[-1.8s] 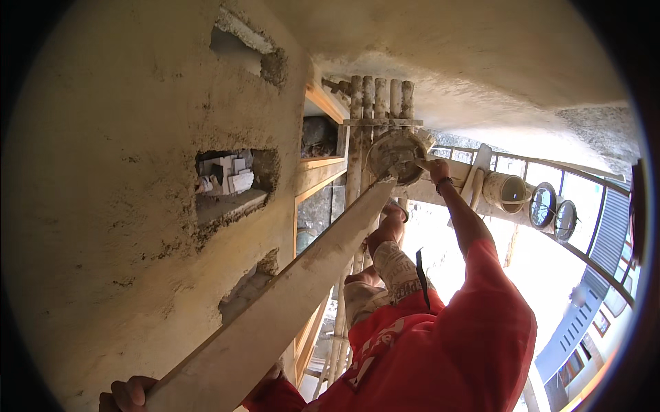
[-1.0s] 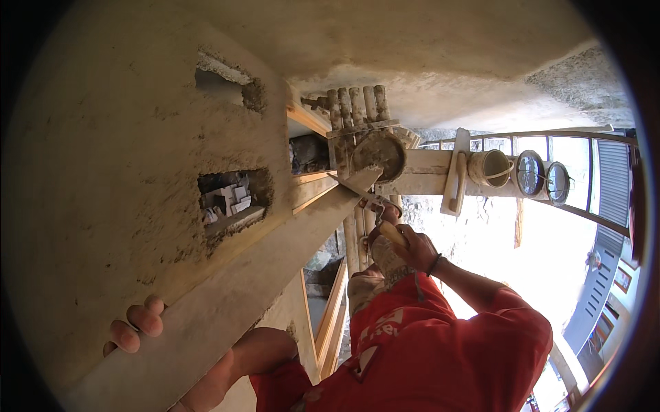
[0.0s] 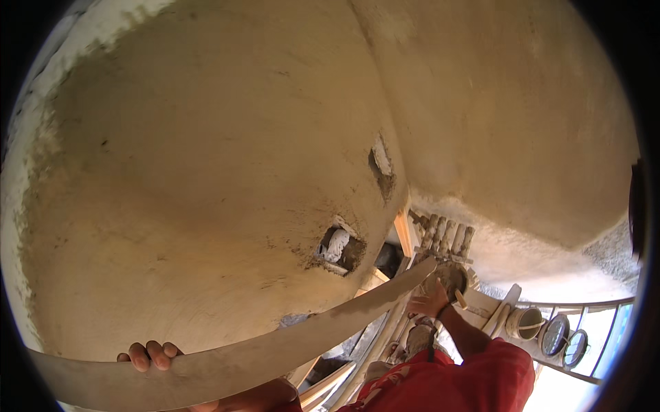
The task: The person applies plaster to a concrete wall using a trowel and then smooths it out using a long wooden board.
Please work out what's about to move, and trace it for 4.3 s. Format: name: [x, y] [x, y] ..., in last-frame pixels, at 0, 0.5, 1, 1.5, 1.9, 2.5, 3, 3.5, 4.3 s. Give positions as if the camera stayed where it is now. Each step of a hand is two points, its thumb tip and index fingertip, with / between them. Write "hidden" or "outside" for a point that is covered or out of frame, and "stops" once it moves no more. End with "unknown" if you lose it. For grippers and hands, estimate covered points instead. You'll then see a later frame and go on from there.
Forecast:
long wooden board: [284, 348] [278, 314] [288, 282] [307, 267] [288, 256] [251, 244] [220, 301] [219, 240] [200, 235]
left hand: outside/[126, 356] outside/[176, 400] [219, 376]/[224, 368] [237, 360]/[240, 353] [218, 363]/[223, 355] [191, 369]/[194, 363] [179, 402]/[187, 406] [159, 406]/[157, 408] [151, 408]/[147, 410]
right hand: [438, 277]/[423, 288] [381, 191]/[376, 191] [376, 163]/[374, 162] [382, 156]/[378, 159] [371, 123]/[366, 126] [353, 80]/[349, 88] [359, 68]/[358, 68] [349, 58]/[354, 57] [334, 38]/[346, 37]

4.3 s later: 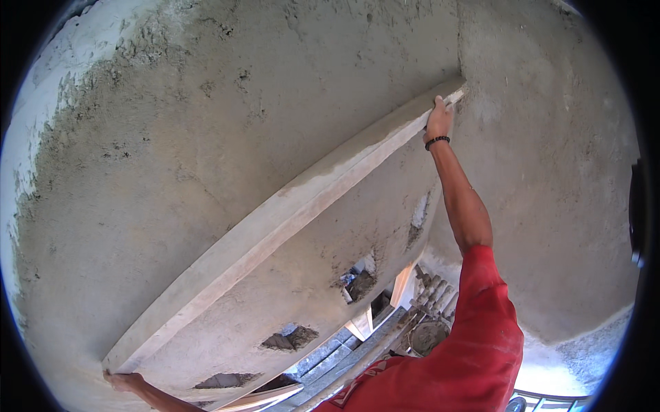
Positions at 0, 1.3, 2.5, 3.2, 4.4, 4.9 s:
long wooden board: [270, 225] [199, 153] [213, 110] [190, 58] [305, 296] [309, 381]
left hand: [109, 370]/[103, 368] [69, 350]/[54, 350] [56, 339]/[44, 340] unknown
right hand: [438, 97]/[442, 99] [436, 27]/[432, 35] [426, 18]/[433, 30] outside [470, 169]/[474, 160] [455, 289]/[454, 282]

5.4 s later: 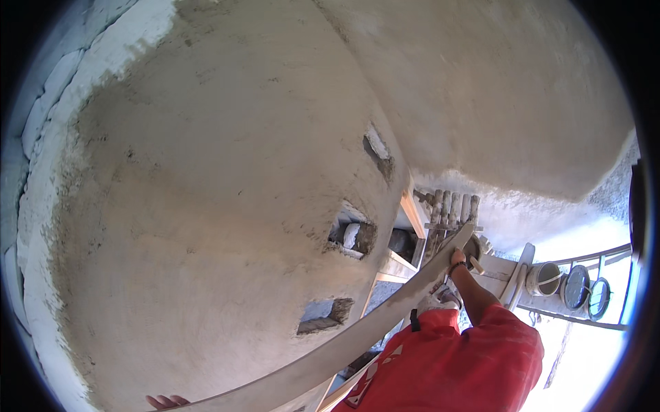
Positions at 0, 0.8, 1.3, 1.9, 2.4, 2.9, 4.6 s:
long wooden board: [325, 360] [313, 332] [346, 311] [416, 239] [416, 243] [418, 233] [335, 309]
trowel with wooden handle: [475, 264] [475, 264] [475, 264] [475, 264] [466, 261] [451, 274] [474, 244]
left hand: outside/[147, 404] [309, 335]/[256, 294] [323, 320]/[302, 256] [366, 255]/[371, 214] [376, 246]/[377, 207] [381, 251]/[380, 205] [275, 326]/[271, 269]
right hand: [453, 248]/[450, 248] [451, 264]/[449, 265] [452, 265]/[447, 265] [474, 273]/[480, 268] [466, 272]/[471, 270] [453, 295]/[457, 285] [439, 242]/[431, 260]

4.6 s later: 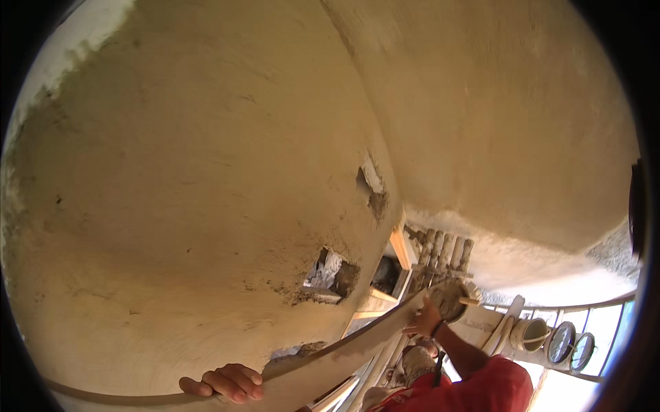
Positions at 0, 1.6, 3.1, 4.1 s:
long wooden board: [299, 376] [223, 284] [164, 315] [127, 238]
left hand: outside/[209, 387] [174, 403]/[177, 394] outside unknown
right hand: [427, 295]/[415, 311] [315, 120]/[334, 111] [312, 72]/[317, 72] [267, 31]/[300, 25]

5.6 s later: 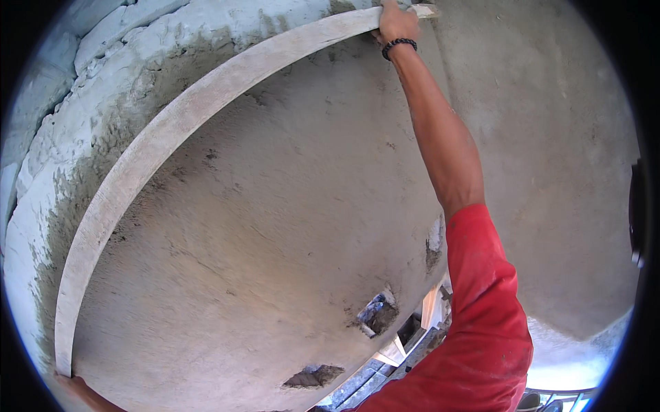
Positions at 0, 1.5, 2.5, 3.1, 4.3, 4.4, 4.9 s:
long wooden board: [173, 126] outside outside outside [306, 386] [305, 392] [433, 353]
left hand: [65, 379]/[54, 371] outside unknown
right hand: [386, 1]/[404, 10] [482, 303]/[493, 292] [452, 374]/[445, 370] [438, 380]/[431, 381] [450, 372]/[441, 374] [452, 371]/[445, 374] [470, 397]/[469, 398]

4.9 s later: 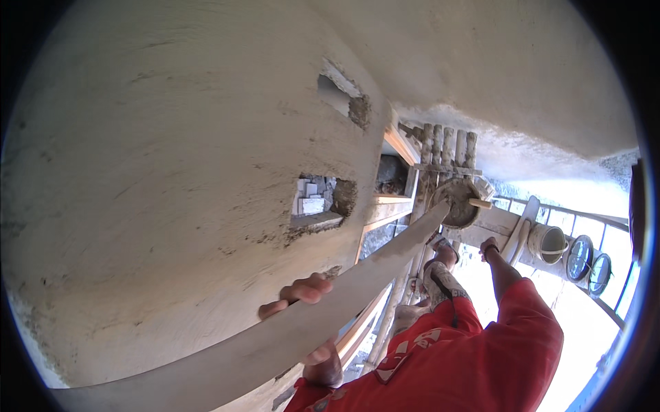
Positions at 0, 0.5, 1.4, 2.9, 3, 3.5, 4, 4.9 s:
long wooden board: [315, 314] [375, 251] [368, 249] [303, 331] [299, 338] [307, 287] [288, 248] [289, 244]
trowel with wooden handle: [475, 203] [475, 203] [466, 213] [470, 223] [470, 223] hidden hidden hidden
left hand: [332, 355]/[284, 299] [305, 319]/[283, 258] [321, 319]/[288, 259] [259, 401]/[219, 358] [250, 409]/[215, 373] [262, 376]/[264, 363] [263, 346]/[265, 338] [265, 341]/[270, 332]
right hand: [483, 245]/[483, 246] [484, 209]/[492, 198] [473, 226]/[475, 221] [417, 214]/[407, 221] [405, 215]/[398, 219] [360, 149]/[361, 151] [320, 115]/[333, 105] [315, 102]/[328, 89]

